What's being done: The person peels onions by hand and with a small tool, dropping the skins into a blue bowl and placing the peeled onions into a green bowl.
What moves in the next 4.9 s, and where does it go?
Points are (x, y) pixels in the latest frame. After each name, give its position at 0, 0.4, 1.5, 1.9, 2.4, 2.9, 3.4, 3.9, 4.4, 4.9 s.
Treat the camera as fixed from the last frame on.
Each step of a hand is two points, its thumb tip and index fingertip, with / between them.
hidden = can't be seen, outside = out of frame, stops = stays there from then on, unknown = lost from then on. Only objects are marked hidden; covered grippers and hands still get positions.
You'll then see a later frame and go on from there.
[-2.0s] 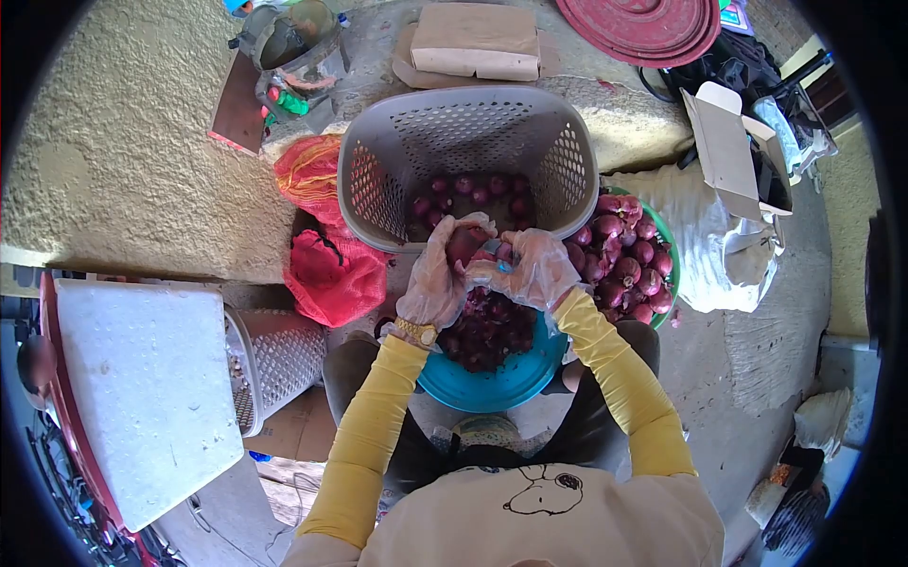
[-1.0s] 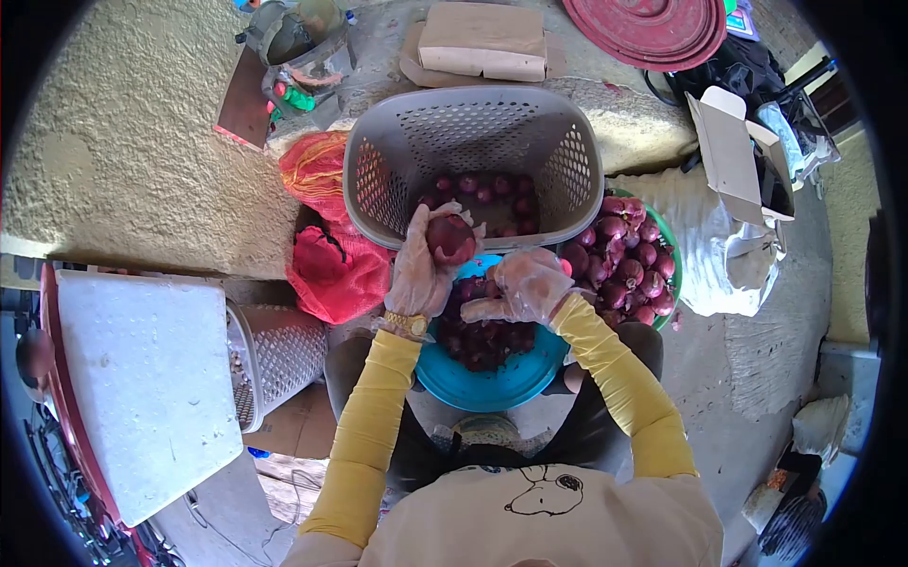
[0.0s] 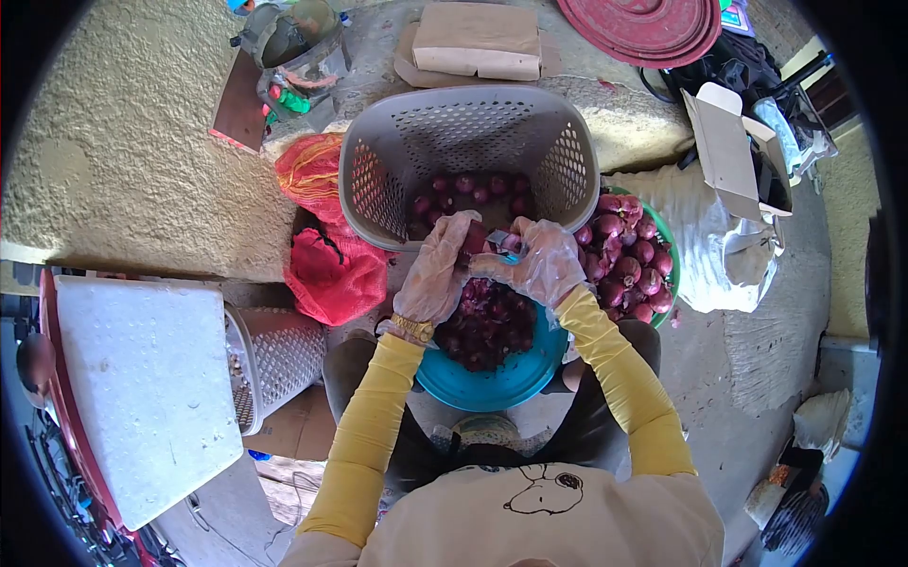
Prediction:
large red onion: (471, 240) (474, 240) (444, 233) (446, 241) (438, 237) (445, 243) (463, 245) stops
small knife with blue and pink handle: (511, 258) (507, 259) (496, 290) (490, 301) (493, 288) (496, 275) (499, 261) (502, 260) (500, 261) (497, 274)
left hand: (467, 264)/(463, 212) (469, 266)/(479, 214) (410, 207)/(440, 206) (414, 208)/(455, 209) (408, 209)/(443, 206) (416, 215)/(450, 211) (437, 222)/(473, 220) (436, 219)/(470, 215) (441, 220)/(472, 217) (429, 216)/(466, 214)
right hand: (476, 270)/(518, 246) (476, 272)/(509, 250) (468, 305)/(499, 283) (475, 306)/(506, 284) (484, 315)/(506, 298) (500, 255)/(493, 245) (468, 285)/(499, 254) (467, 277)/(499, 255) (470, 275)/(496, 259) (467, 291)/(486, 265)

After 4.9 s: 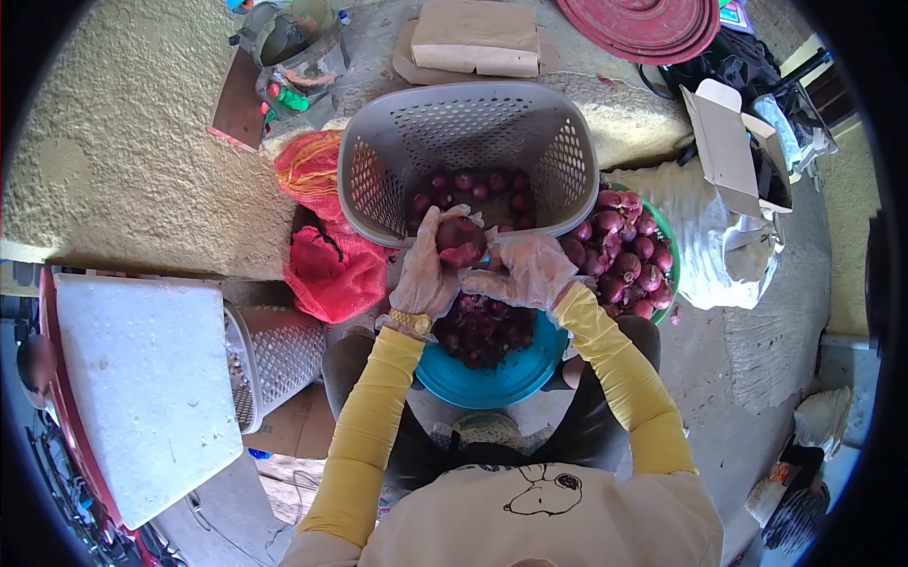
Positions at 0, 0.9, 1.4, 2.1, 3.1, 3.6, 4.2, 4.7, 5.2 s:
small knife with blue and pink handle: (497, 269) (498, 256) (492, 292) (499, 259) (484, 283) (487, 269) (491, 262) (493, 262) (488, 281)
left hand: (428, 211)/(465, 209) (441, 213)/(471, 214) (417, 203)/(452, 207) (420, 243)/(448, 214) (434, 222)/(438, 217) (426, 219)/(448, 221) (470, 261)/(457, 216) (468, 261)/(457, 217) (454, 237)/(450, 216)
right hand: (466, 287)/(485, 260) (468, 272)/(490, 257) (466, 319)/(500, 290) (464, 283)/(500, 243) (459, 307)/(480, 282) (458, 299)/(491, 264) (461, 282)/(500, 255) (463, 279)/(499, 250) (461, 301)/(489, 276)

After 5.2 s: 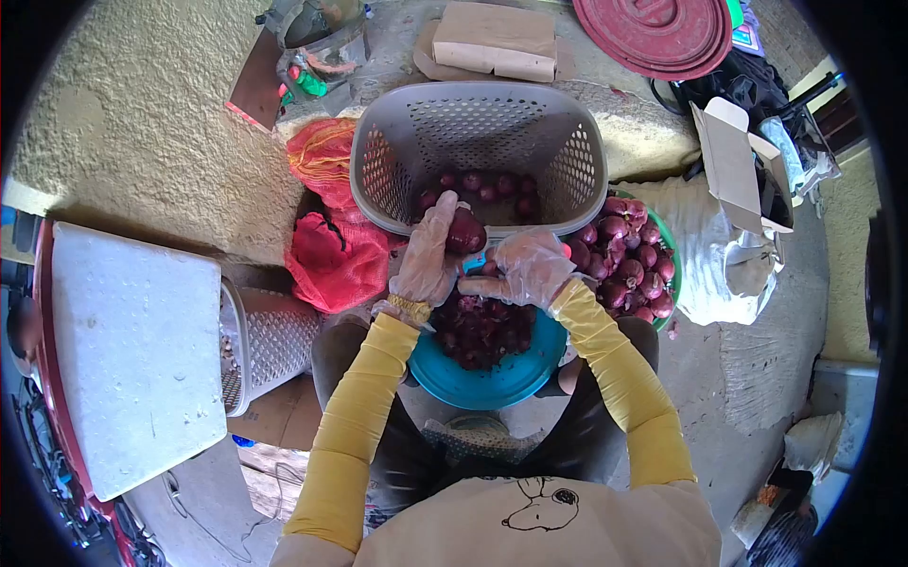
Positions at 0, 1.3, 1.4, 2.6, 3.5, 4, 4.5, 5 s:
small knife with blue and pink handle: (495, 271) (501, 258) (507, 249) (501, 273) (509, 251) stops
left hand: (464, 225)/(460, 206) (448, 202)/(476, 210) (445, 201)/(474, 209) (430, 196)/(460, 202) (449, 206)/(486, 209) stops
right hand: (466, 288)/(496, 267) (468, 269)/(500, 243) (471, 263)/(509, 238) (474, 292)/(504, 260) (475, 276)/(515, 233) (477, 273)/(513, 233) (474, 277)/(496, 245) (473, 273)/(501, 248)

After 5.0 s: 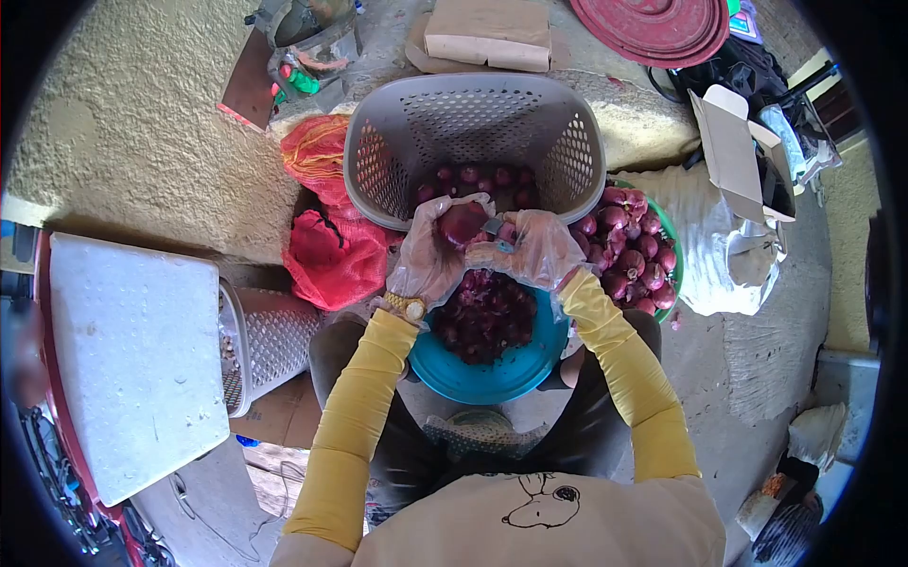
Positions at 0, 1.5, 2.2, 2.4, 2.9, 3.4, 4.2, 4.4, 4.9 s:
right hand: (469, 267)/(498, 242) (469, 261)/(508, 230) (471, 251)/(494, 232) (468, 263)/(503, 237) (472, 254)/(513, 232) (469, 252)/(497, 240) (467, 267)/(505, 231) (470, 255)/(515, 229) (470, 252)/(518, 230)

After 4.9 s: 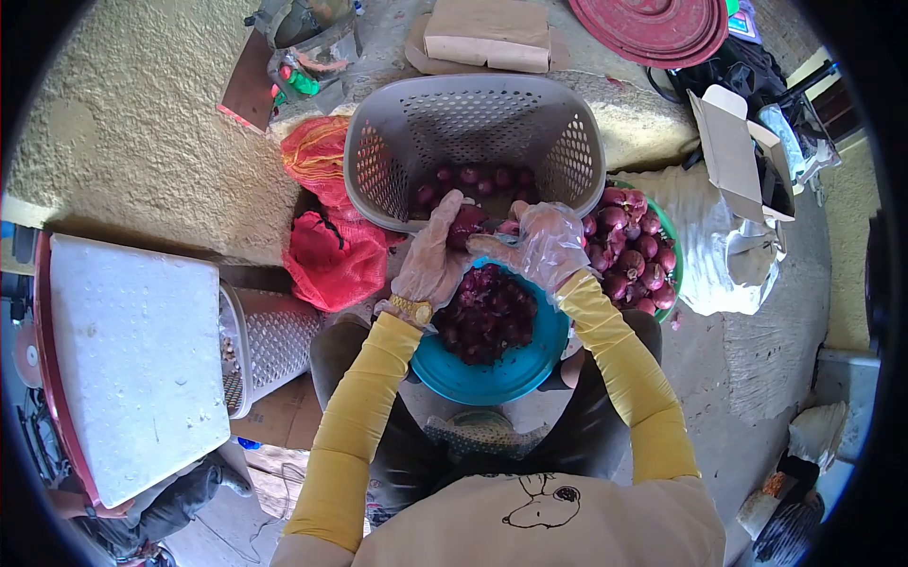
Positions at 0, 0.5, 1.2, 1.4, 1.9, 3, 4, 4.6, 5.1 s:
small knife with blue and pink handle: (508, 238) (509, 237) (500, 258) (509, 237) (508, 240) (511, 241) (500, 263) (512, 222) (510, 229)
left hand: (445, 198)/(470, 201) (448, 198)/(469, 202) (438, 200)/(461, 200) (445, 200)/(469, 204) (451, 202)/(469, 203) (447, 200)/(472, 209) (427, 197)/(451, 198) (438, 200)/(464, 195) (458, 209)/(482, 196)
right hand: (471, 253)/(519, 231) (472, 251)/(517, 232) (467, 282)/(497, 245) (475, 253)/(521, 231) (475, 250)/(518, 233) (476, 250)/(517, 236) (478, 293)/(507, 269) (480, 250)/(505, 228) (476, 252)/(506, 241)

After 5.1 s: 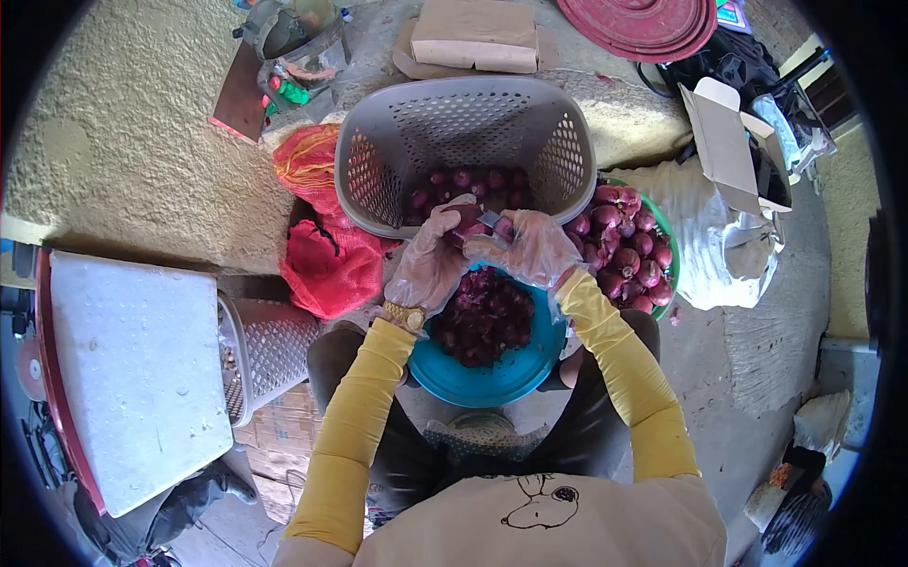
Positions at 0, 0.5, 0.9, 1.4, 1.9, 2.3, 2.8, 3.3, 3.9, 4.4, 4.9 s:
small knife with blue and pink handle: (499, 232) (499, 238) (495, 269) (504, 231) (498, 234) (494, 270) (503, 236) (501, 238) (500, 239) stops
right hand: (465, 257)/(497, 244) (469, 250)/(493, 249) (464, 286)/(497, 254) (469, 251)/(510, 234) (465, 247)/(494, 239) (467, 291)/(500, 260) (469, 255)/(511, 234) (468, 256)/(501, 240) (467, 255)/(497, 245) (468, 259)/(499, 242) (465, 266)/(507, 237)

